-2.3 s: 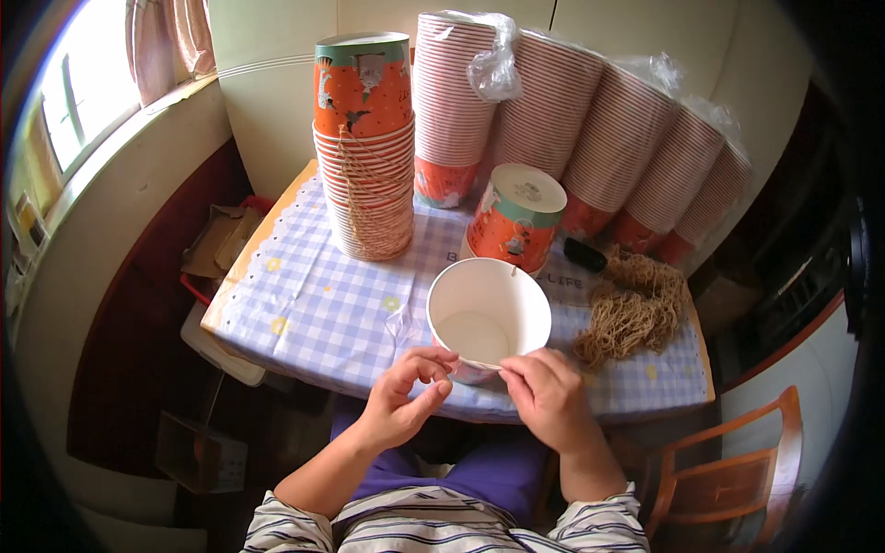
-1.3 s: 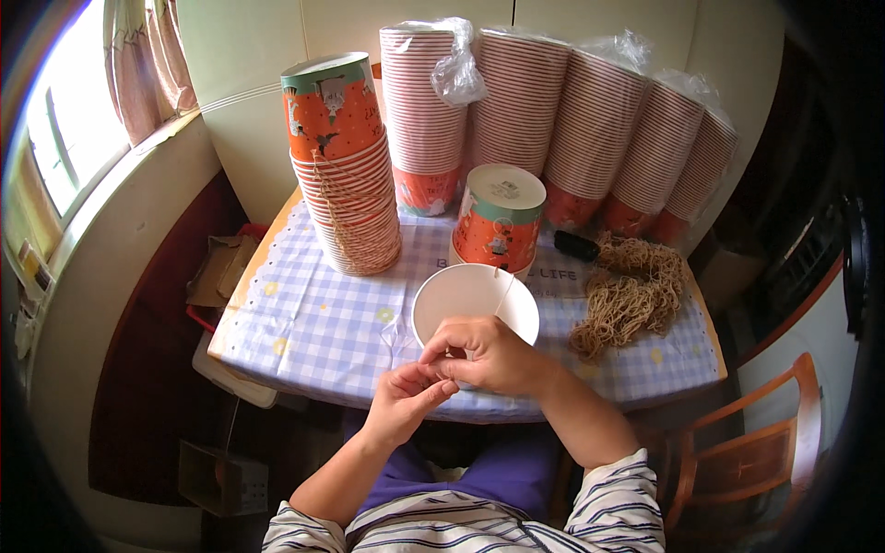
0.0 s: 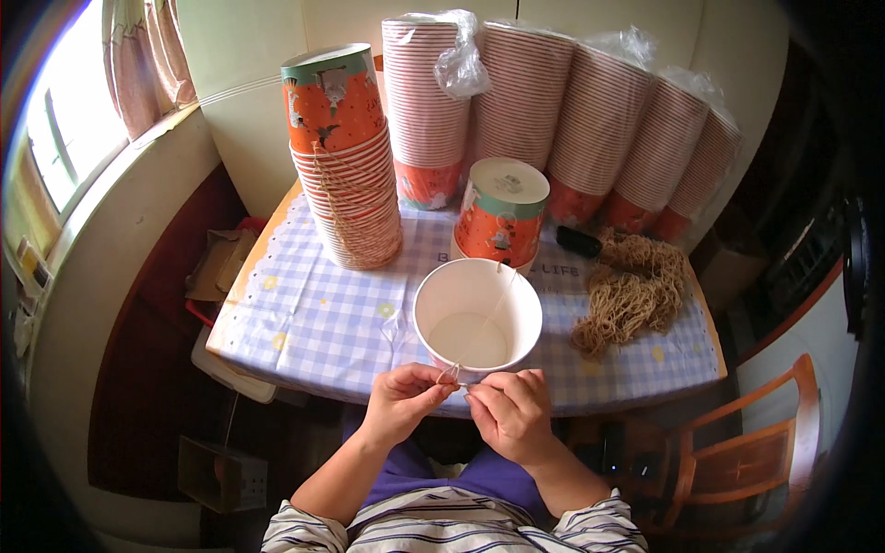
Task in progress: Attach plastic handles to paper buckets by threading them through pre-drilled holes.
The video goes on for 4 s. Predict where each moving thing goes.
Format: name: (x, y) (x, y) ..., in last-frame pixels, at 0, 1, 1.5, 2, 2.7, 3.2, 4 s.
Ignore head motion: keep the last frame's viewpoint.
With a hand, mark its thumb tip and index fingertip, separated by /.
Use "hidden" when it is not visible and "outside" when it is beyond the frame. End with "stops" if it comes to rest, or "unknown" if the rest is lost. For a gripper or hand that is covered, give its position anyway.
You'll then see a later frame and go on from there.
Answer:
right hand: (469, 402)/(474, 390) (463, 398)/(468, 392) (466, 389)/(466, 380) (454, 389)/(450, 377) (459, 375)/(449, 372) stops

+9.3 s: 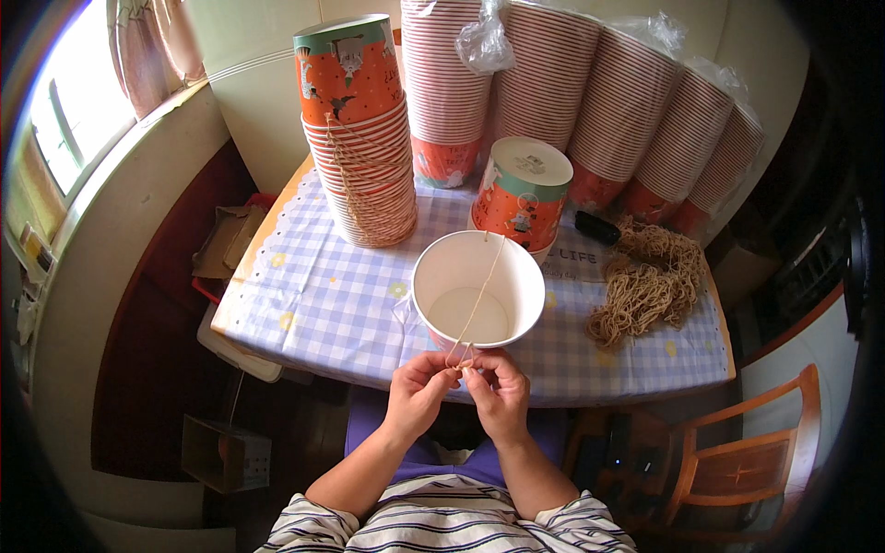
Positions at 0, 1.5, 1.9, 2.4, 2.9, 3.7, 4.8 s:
left hand: (450, 367)/(458, 364) (445, 364)/(454, 368) (450, 370)/(456, 370) (453, 370)/(457, 373) (449, 372)/(449, 371) (449, 372)/(446, 375) (450, 381)/(443, 383)

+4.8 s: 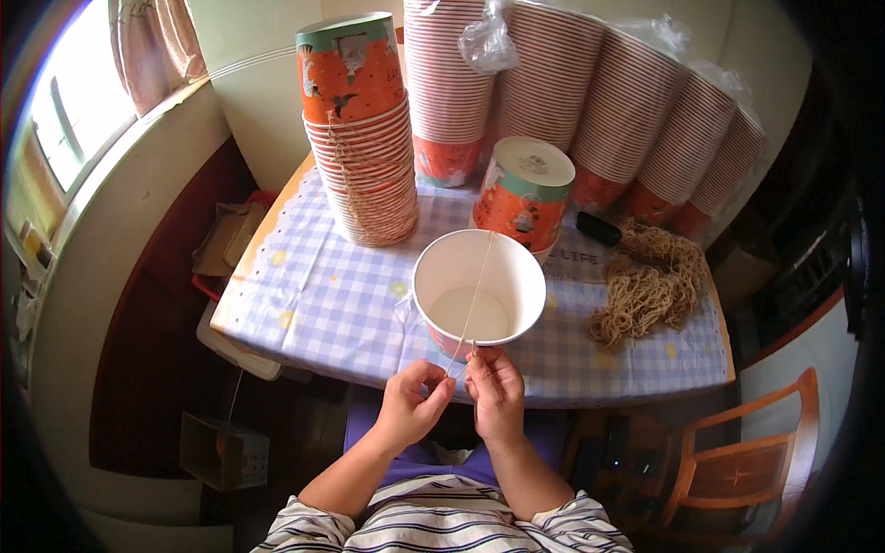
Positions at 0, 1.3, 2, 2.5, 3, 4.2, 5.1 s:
twine handle string: (467, 321) (443, 300) (451, 313) (451, 319) (456, 316) (453, 313) (433, 312)
left hand: (451, 381)/(443, 384) (437, 342)/(439, 335) (451, 376)/(452, 366) (449, 376)/(454, 365) (449, 377)/(457, 369) (445, 377)/(453, 369) (422, 275)/(420, 266)
right hand: (474, 357)/(471, 355) (468, 359)/(463, 351) (459, 360)/(458, 356) (460, 358)/(458, 355) (466, 342)/(461, 344) (477, 345)/(471, 352) (528, 313)/(518, 310)

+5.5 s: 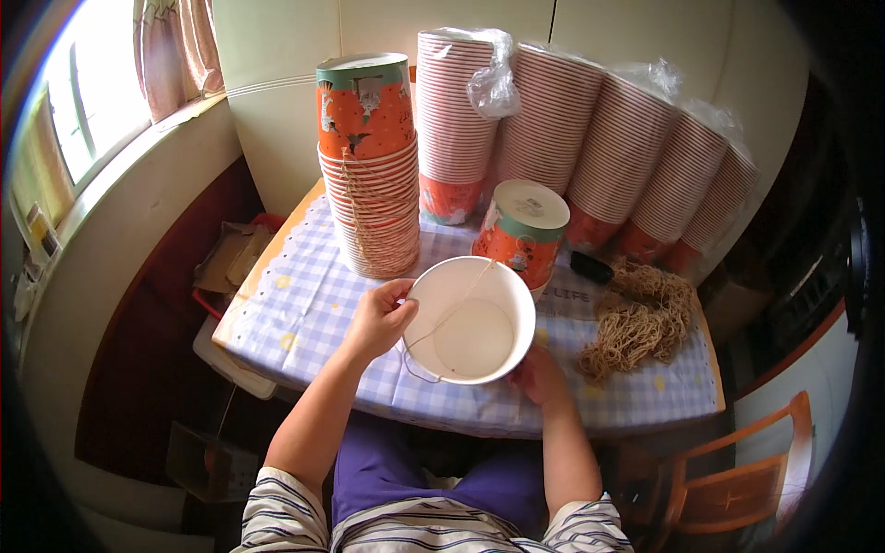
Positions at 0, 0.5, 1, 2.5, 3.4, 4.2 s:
orange paper bucket with white interior: (469, 321) (464, 340) (495, 305) (476, 321) (452, 318) (430, 318)
twine handle string: (419, 339) (419, 339) (419, 339) (419, 339) (442, 339) (490, 352)
left hand: (414, 301)/(422, 287) (410, 315)/(402, 279) (446, 402)/(458, 392) (434, 323)/(438, 322) (443, 338)/(448, 323) (459, 369)/(467, 354)
right hand: (521, 340)/(507, 343) (528, 360)/(527, 352) (525, 364)/(536, 355) (491, 384)/(505, 369) (506, 376)/(528, 361) (462, 364)/(473, 359)

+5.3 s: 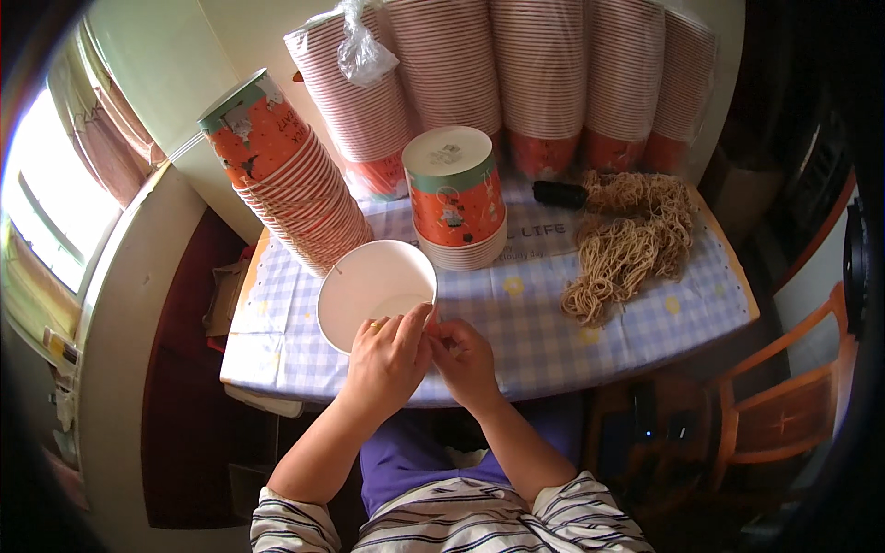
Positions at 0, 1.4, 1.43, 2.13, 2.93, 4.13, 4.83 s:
orange paper bucket with white interior: (379, 296) (378, 304) (378, 304) (368, 287) (444, 299) stops
left hand: (424, 339)/(429, 308) (349, 363)/(347, 319) (340, 360)/(333, 318) (367, 358)/(361, 345) (429, 348)/(419, 343) (427, 345)/(432, 348) (434, 347)/(439, 349)
right hand: (425, 341)/(428, 331) (444, 340)/(457, 316) (435, 345)/(449, 316) (407, 341)/(396, 328) (498, 349)/(477, 315) (442, 349)/(434, 336) (436, 347)/(424, 332)

